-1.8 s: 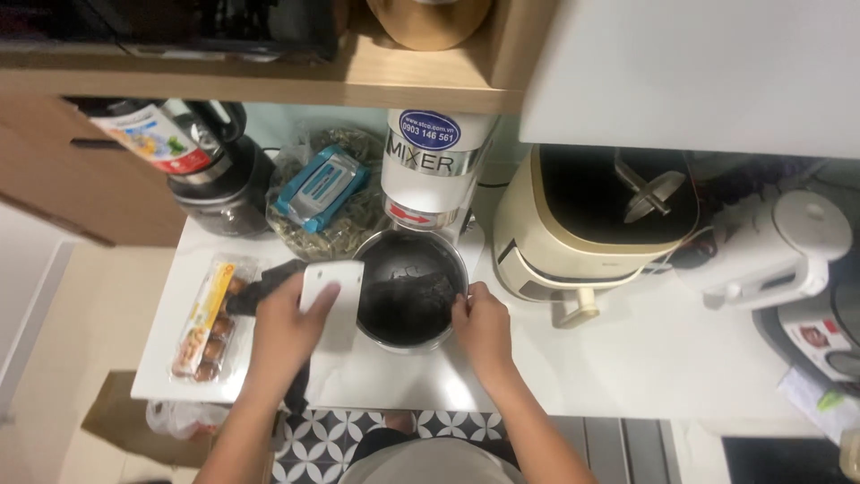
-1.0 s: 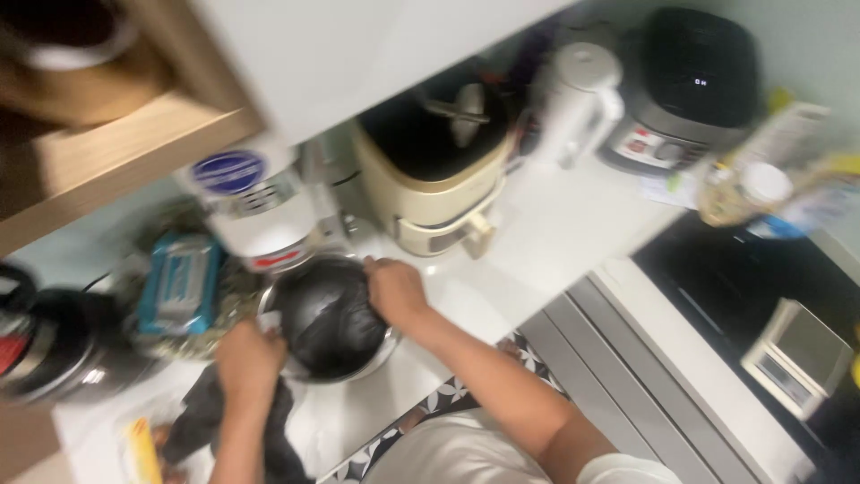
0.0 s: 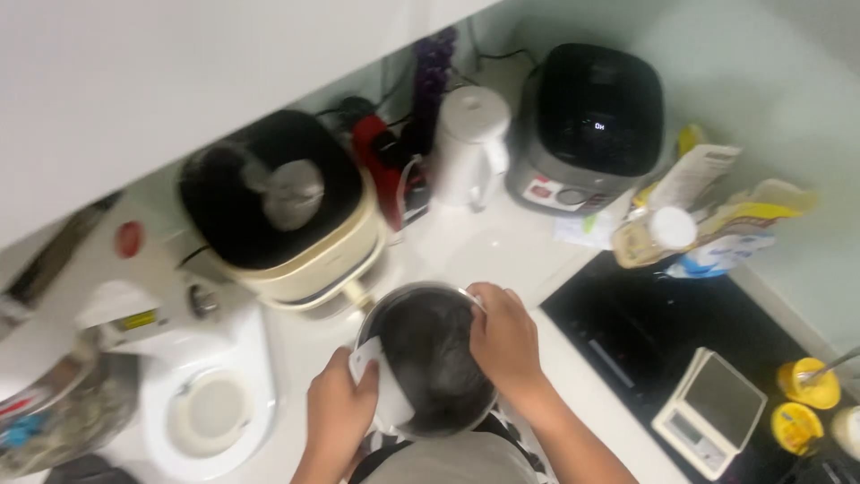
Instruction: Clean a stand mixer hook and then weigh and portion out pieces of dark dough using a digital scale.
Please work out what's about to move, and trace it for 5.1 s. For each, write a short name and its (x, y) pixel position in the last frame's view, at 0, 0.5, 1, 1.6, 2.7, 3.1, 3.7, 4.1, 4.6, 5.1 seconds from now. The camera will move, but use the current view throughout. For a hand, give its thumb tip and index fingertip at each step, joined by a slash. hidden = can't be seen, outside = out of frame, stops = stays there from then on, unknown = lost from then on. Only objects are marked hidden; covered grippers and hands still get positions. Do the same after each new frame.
steel mixing bowl: (427, 359) (507, 264) (506, 254) (501, 257) (516, 251) (511, 269) (486, 257) (501, 277) (503, 264) (502, 263)
white plastic dough scraper: (382, 382) (480, 295) hidden hidden (535, 289) (507, 325) (515, 278) (520, 313) (501, 287) (515, 262)
dark grey dough lump: (433, 356) (532, 249) (526, 249) (516, 263) (532, 235) (528, 255) (491, 237) (509, 251) (526, 246) (538, 268)
left hand: (372, 361)/(354, 360) (478, 292)/(457, 288) (458, 231)/(463, 219) (455, 267)/(455, 263) (530, 280)/(529, 283) (509, 322)/(507, 323) (519, 278)/(513, 279) (521, 309)/(517, 307) (501, 268)/(500, 269) (510, 262)/(521, 250)
right hand: (476, 305)/(472, 289) (546, 230)/(531, 209) (505, 216)/(488, 193) (484, 226)/(469, 219) (554, 226)/(556, 216) (504, 223)/(499, 217) (526, 230)/(527, 231) (513, 224)/(506, 219) (533, 220)/(527, 220) (541, 221)/(535, 218)

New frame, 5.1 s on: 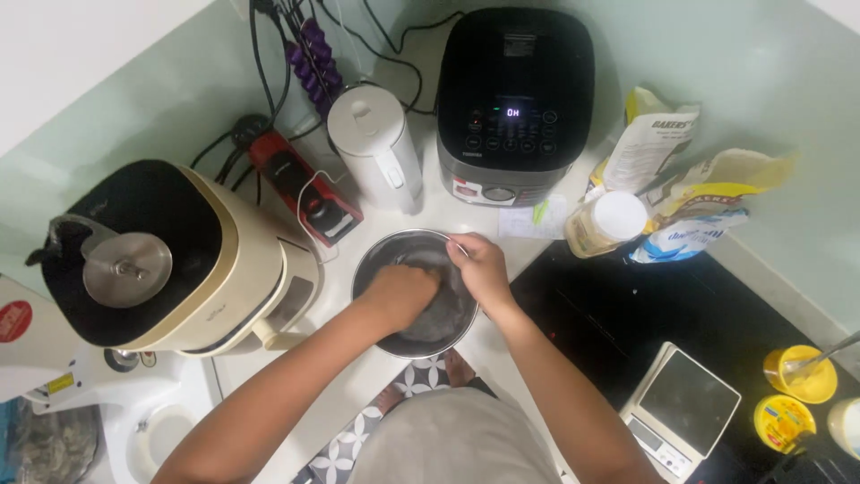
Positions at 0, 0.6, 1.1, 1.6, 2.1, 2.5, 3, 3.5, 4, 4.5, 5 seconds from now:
steel mixing bowl: (415, 293) (419, 297) (407, 293) (407, 299) (392, 311) (399, 301) (391, 285) stops
white plastic dough scraper: (422, 294) (431, 259) (438, 285) (398, 317) (363, 344) (393, 341) (355, 289) (365, 313) (307, 322) (290, 321) (307, 385)
dark grey dough lump: (433, 309) (431, 313) (421, 315) (411, 321) (405, 316) (417, 306) (385, 315) stops
left hand: (412, 299)/(425, 282) (417, 284)/(429, 263) (416, 299)/(427, 295) (420, 282)/(424, 267) (385, 332)/(385, 326) (404, 310)/(402, 306) (350, 276)/(343, 262) (368, 311)/(363, 285) (319, 339)/(311, 317) (302, 340)/(298, 328) (312, 385)/(297, 379)
right hand: (448, 243)/(446, 238) (450, 238)/(440, 230) (448, 255)/(425, 234) (436, 261)/(418, 241) (428, 261)/(406, 238) (444, 262)/(426, 241) (396, 270)/(402, 232) (353, 262)/(349, 259) (393, 279)/(382, 279) (371, 282)/(365, 275) (403, 277)/(387, 267)

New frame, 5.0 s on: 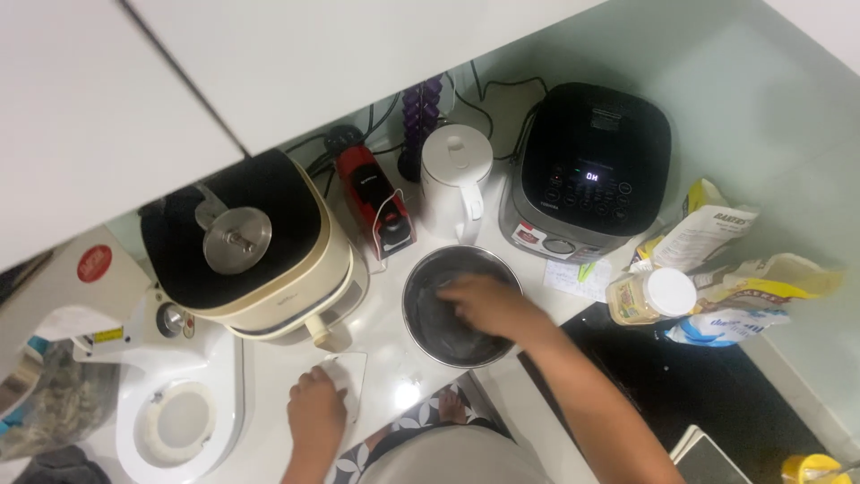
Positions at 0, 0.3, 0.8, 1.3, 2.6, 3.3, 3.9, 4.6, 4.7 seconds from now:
steel mixing bowl: (462, 305) (461, 300) (467, 301) (466, 309) (563, 326) (539, 319) (539, 310) stops
dark grey dough lump: (454, 323) (471, 307) (462, 324) (455, 329) (459, 278) (442, 294) stops
left hand: (343, 384)/(329, 375) (471, 323)/(453, 283) (479, 317)/(476, 318) (469, 321)/(438, 283) (454, 308)/(453, 286) (500, 324)/(507, 324) (544, 327)/(540, 318) (529, 305)/(534, 304) (543, 299)/(545, 296)
right hand: (460, 299)/(445, 286) (501, 268)/(491, 246) (508, 277)/(497, 250) (507, 291)/(496, 258) (609, 320)/(603, 282) (548, 289)/(532, 259) (564, 280)/(542, 251) (569, 274)/(546, 246) (572, 276)/(549, 246)

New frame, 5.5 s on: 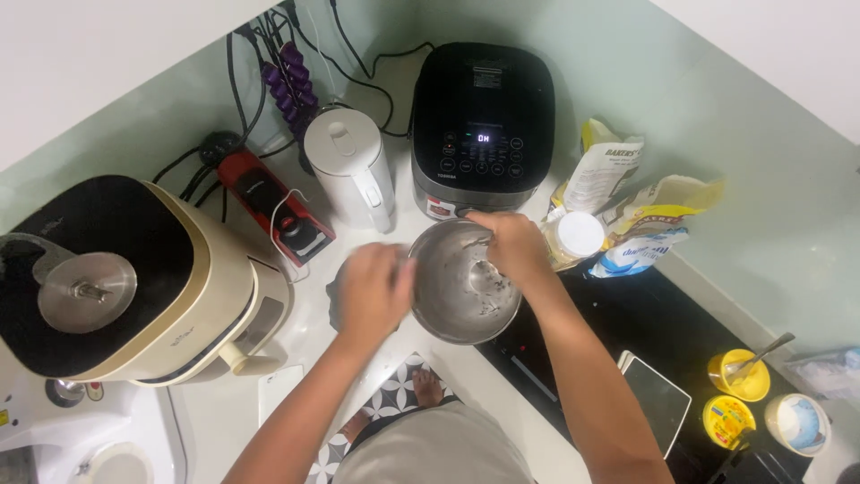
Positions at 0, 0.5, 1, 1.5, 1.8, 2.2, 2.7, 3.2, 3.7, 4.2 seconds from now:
steel mixing bowl: (465, 281) (471, 289) (473, 293) (480, 299) (475, 300) (472, 302) (473, 304) (471, 304) (479, 296) (377, 346)
dark grey dough lump: (344, 293) (360, 291) (360, 291) (360, 291) (360, 291) (360, 291) (360, 291) (360, 291) (360, 278) (274, 322)
left hand: (416, 270)/(403, 252) (479, 273)/(472, 269) (504, 264)/(506, 269) (516, 286)/(514, 289) (513, 281)/(509, 284) (510, 300)/(508, 300) (498, 309)/(500, 306) (485, 279)/(487, 270) (390, 297)/(377, 278) (297, 407)/(251, 374)
right hand: (497, 244)/(469, 215) (493, 239)/(488, 225) (514, 252)/(514, 235) (532, 267)/(532, 251) (530, 270)/(529, 255) (525, 270)/(525, 254) (525, 270)/(524, 254) (523, 272)/(523, 253) (535, 289)/(534, 257) (437, 321)/(419, 270)

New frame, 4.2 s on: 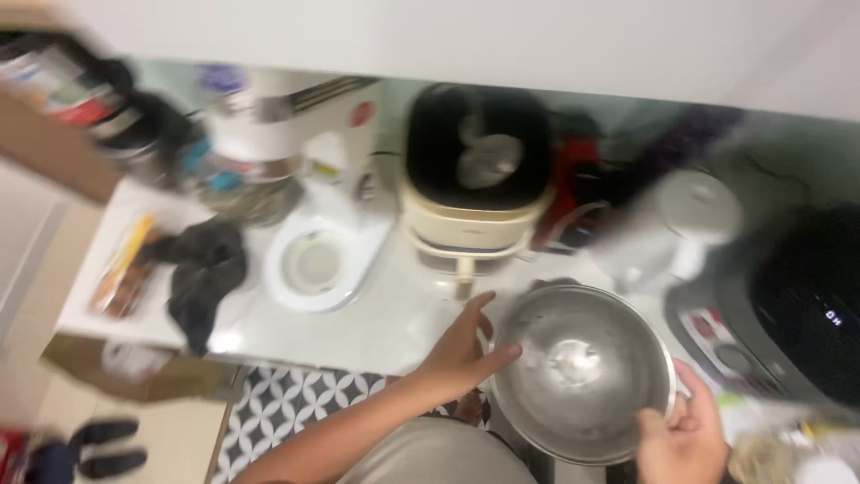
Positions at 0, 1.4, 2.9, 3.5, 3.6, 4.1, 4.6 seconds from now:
steel mixing bowl: (582, 374) (194, 272) hidden hidden hidden hidden hidden
dark grey dough lump: (548, 285) (558, 298) (618, 358) (688, 350) (623, 355) (604, 355) (663, 336)
left hand: (509, 351)/(489, 296) (333, 360)/(333, 342) (571, 365)/(585, 311) (624, 370)/(635, 342) (577, 376)/(578, 355) (577, 318)/(554, 292) (695, 317)/(649, 328)
right hand: (643, 410)/(671, 362) (548, 313)/(557, 288) (595, 373)/(625, 360) (649, 394)/(672, 384) (604, 381)/(609, 393) (669, 410)/(657, 405) (696, 347)/(672, 326)

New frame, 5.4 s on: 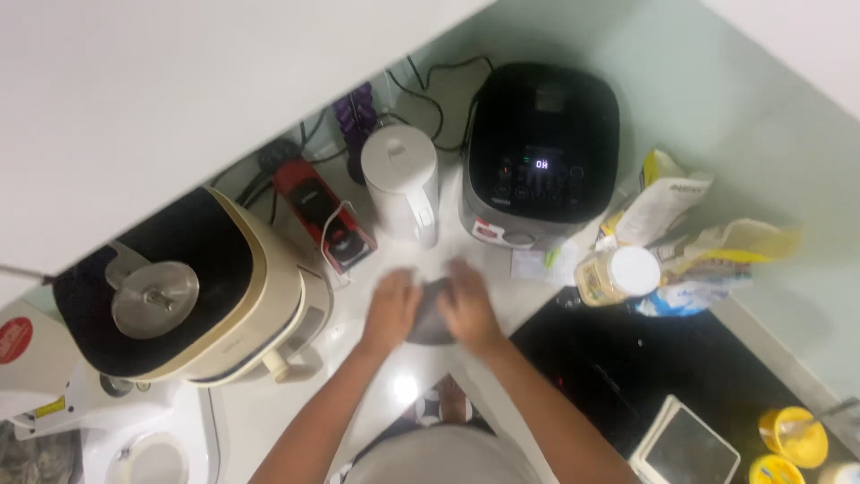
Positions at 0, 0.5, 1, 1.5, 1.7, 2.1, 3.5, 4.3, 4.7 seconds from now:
dark grey dough lump: (431, 312) (428, 313) (454, 298) (432, 323) (430, 300) (434, 336) (431, 314) (429, 306) (418, 317)
left hand: (421, 292)/(412, 280) (398, 295)/(380, 307) (470, 268)/(448, 278) (408, 305)/(396, 323) (406, 267)/(390, 270) (422, 306)/(416, 304) (416, 271)/(394, 279) (413, 294)/(411, 297) (368, 358)/(353, 341)
right hand: (438, 298)/(445, 272) (467, 279)/(468, 273) (486, 282)/(469, 274) (446, 309)/(462, 327) (452, 278)/(460, 263) (430, 315)/(440, 311) (448, 273)/(461, 257) (436, 285)/(455, 266) (435, 292)/(446, 252)

